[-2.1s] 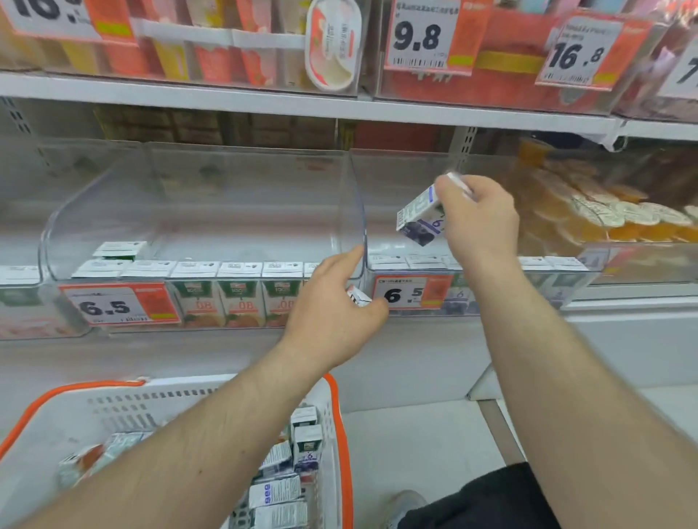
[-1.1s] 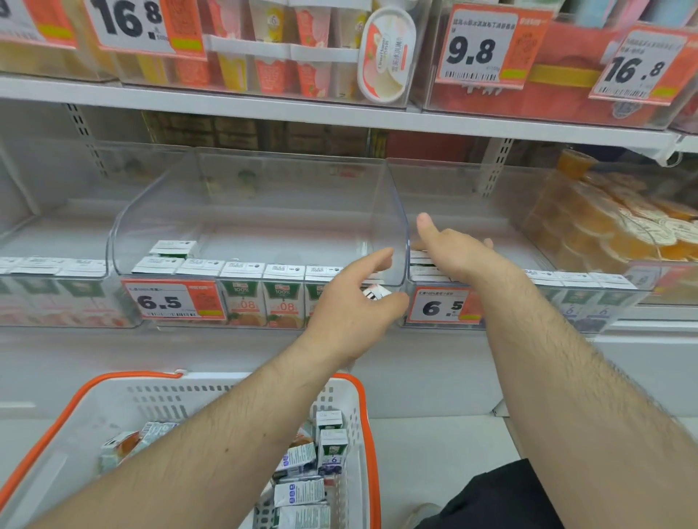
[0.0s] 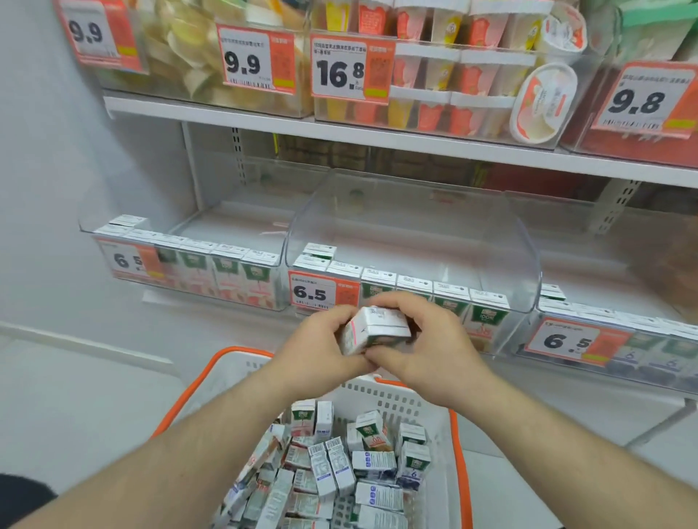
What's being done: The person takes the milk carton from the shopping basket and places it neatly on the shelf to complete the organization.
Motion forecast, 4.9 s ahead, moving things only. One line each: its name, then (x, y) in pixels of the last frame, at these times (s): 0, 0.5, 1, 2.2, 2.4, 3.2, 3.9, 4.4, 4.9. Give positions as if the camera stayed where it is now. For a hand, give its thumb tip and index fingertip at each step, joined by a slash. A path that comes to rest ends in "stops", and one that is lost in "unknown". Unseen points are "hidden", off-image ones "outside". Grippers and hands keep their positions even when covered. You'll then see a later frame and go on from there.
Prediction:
pink peach juice carton: (374, 330) (270, 286) (186, 216) (156, 228) stops
purple grape juice carton: hidden hidden hidden hidden hidden (328, 465) (317, 479) (377, 421) (488, 383)
orange and green juice carton: hidden hidden hidden hidden hidden hidden (263, 439) (308, 390) (386, 430)
left hand: (382, 360)/(384, 325) (289, 297)/(294, 292) (126, 228)/(157, 248) (144, 243)/(169, 253) (189, 278)/(193, 274) (240, 436)/(250, 422) (245, 465)/(246, 435) (298, 362)/(301, 363) (428, 391)/(431, 377)
right hand: (364, 350)/(364, 305) (280, 263)/(281, 241) (182, 181)/(199, 199) (153, 202)/(176, 240) (168, 207)/(191, 210) (323, 436)/(323, 435) (330, 487)/(306, 450) (394, 432)/(370, 403) (487, 352)/(467, 361)

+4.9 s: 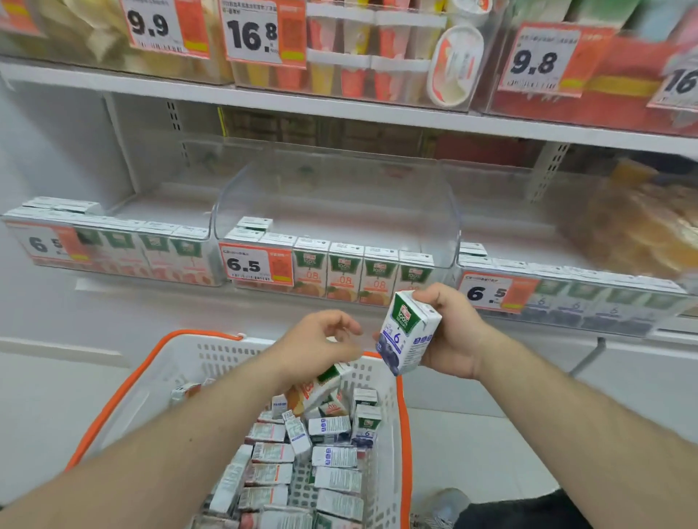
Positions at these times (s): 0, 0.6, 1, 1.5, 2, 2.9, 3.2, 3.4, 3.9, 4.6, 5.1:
purple grape juice carton: (407, 333) (421, 317) (458, 278) (510, 239) (493, 255) (504, 253) stops
orange and green juice carton: (320, 387) (377, 371) (396, 351) (419, 326) (441, 304) (344, 325) (291, 253) (277, 230) (287, 215) (285, 231) (285, 231)
left hand: (359, 349)/(362, 335) (416, 340)/(417, 302) (452, 297)/(451, 272) (457, 303)/(464, 250) (456, 297)/(464, 250) (325, 265)/(340, 272) (294, 276)/(281, 246) (277, 251)/(273, 211) (271, 260)/(244, 217) (268, 264)/(245, 227) (222, 337)/(229, 321)
right hand: (408, 305)/(392, 316) (431, 276)/(420, 298) (464, 258)/(467, 263) (514, 223)/(519, 222) (494, 244)/(496, 258) (328, 300)/(331, 302) (301, 249)/(304, 240) (268, 220)/(278, 218) (277, 219)/(296, 220) (263, 188)/(293, 210) (245, 347)/(249, 348)

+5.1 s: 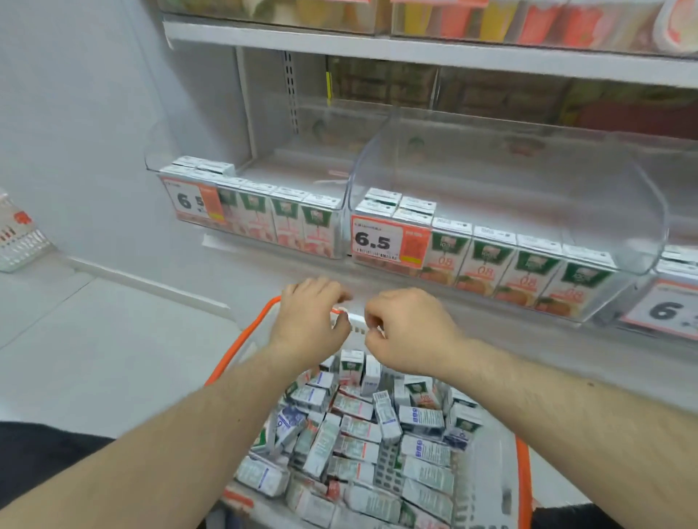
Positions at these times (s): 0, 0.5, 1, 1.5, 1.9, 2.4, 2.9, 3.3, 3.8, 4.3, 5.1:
purple grape juice carton: (421, 419) (422, 417) (423, 414) (391, 390) (441, 357) (577, 324) outside outside outside outside outside
orange and green juice carton: hidden (299, 368) (299, 371) (319, 346) (350, 312) (466, 377) hidden hidden hidden (546, 329) (462, 215)
left hand: (343, 313)/(348, 297) (292, 382)/(282, 369) (296, 384)/(292, 373) (325, 331)/(320, 323) (351, 264)/(362, 286) (556, 358)/(554, 338) (681, 296)/outside (655, 315)/(686, 259) (673, 300)/(681, 223) (507, 237)/(531, 253) (457, 240)/(460, 201)
right hand: (370, 329)/(374, 331) (388, 414)/(391, 411) (385, 419)/(391, 402) (394, 395)/(397, 394) (445, 359)/(438, 346) (567, 336)/(578, 299) outside outside outside (552, 291)/(565, 287) (456, 180)/(461, 192)

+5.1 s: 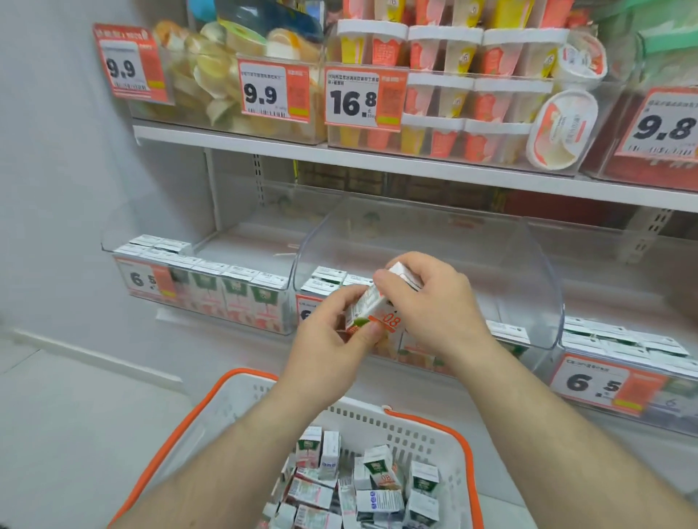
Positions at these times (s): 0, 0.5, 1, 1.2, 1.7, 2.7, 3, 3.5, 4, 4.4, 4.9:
orange and green juice carton: (382, 302) (396, 276) (391, 292) stops
purple grape juice carton: (421, 510) (421, 510) (421, 510) (421, 510) (421, 510) (421, 510) (360, 474) (363, 407) (311, 367) (364, 349) (506, 356)
pink peach juice carton: outside outside outside outside outside outside (303, 469) (297, 389) (250, 357) (300, 398) (463, 412)
left hand: (382, 323)/(380, 289) (342, 349)/(352, 295) (347, 342)/(355, 290) (348, 342)/(355, 285) (298, 433)/(308, 422) outside/(265, 518) (299, 481)/(294, 469) (289, 372)/(292, 373) (251, 307)/(261, 332) (343, 342)/(359, 353) (497, 375)/(508, 368)
right hand: (376, 271)/(383, 280) (382, 269)/(394, 276) (383, 245)/(389, 273) (379, 248)/(386, 268) (327, 388)/(342, 406) (376, 511)/(360, 481) (363, 478)/(368, 459) (373, 400)/(379, 383) (333, 352)/(336, 345) (382, 342)/(385, 324) (514, 333)/(506, 323)

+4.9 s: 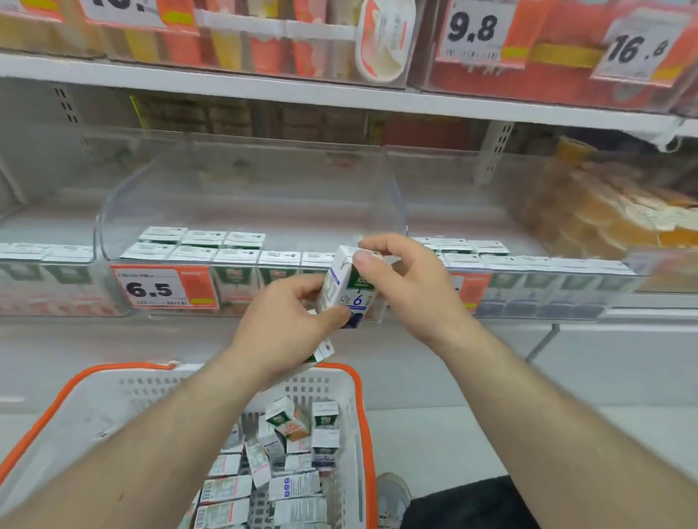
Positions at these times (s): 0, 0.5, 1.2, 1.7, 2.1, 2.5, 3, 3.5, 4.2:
purple grape juice carton: (349, 287) (553, 217) (515, 249) (517, 250) (520, 250) (520, 250) hidden hidden hidden
pink peach juice carton: (320, 351) hidden hidden (390, 332) (347, 342) (212, 303) outside outside outside
left hand: (350, 307)/(356, 298) (418, 305)/(425, 248) (424, 302)/(428, 256) (375, 268)/(383, 261) (323, 263)/(345, 274) (206, 263)/(228, 269) outside/(20, 269) outside outside
right hand: (350, 261)/(351, 253) (594, 197)/(568, 213) (520, 238)/(516, 238) (501, 218)/(502, 217) (328, 292)/(347, 279) (231, 283)/(238, 284) outside outside outside

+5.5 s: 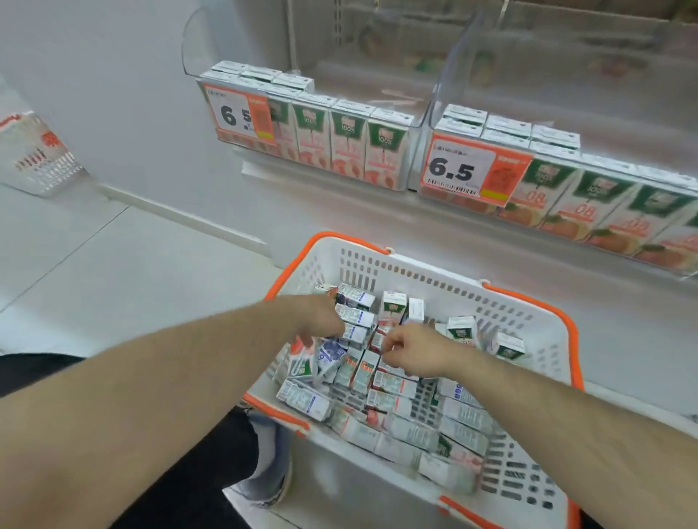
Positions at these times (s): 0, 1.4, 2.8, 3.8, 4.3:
purple grape juice carton: (329, 358) (408, 336) (559, 208) outside outside
pink peach juice carton: (302, 358) (361, 319) (478, 249) outside outside
left hand: (338, 330)/(329, 333) (354, 337)/(347, 305) (495, 247)/(527, 216) outside outside
right hand: (383, 354)/(382, 358) (413, 360)/(420, 330) (523, 257)/(567, 232) outside outside

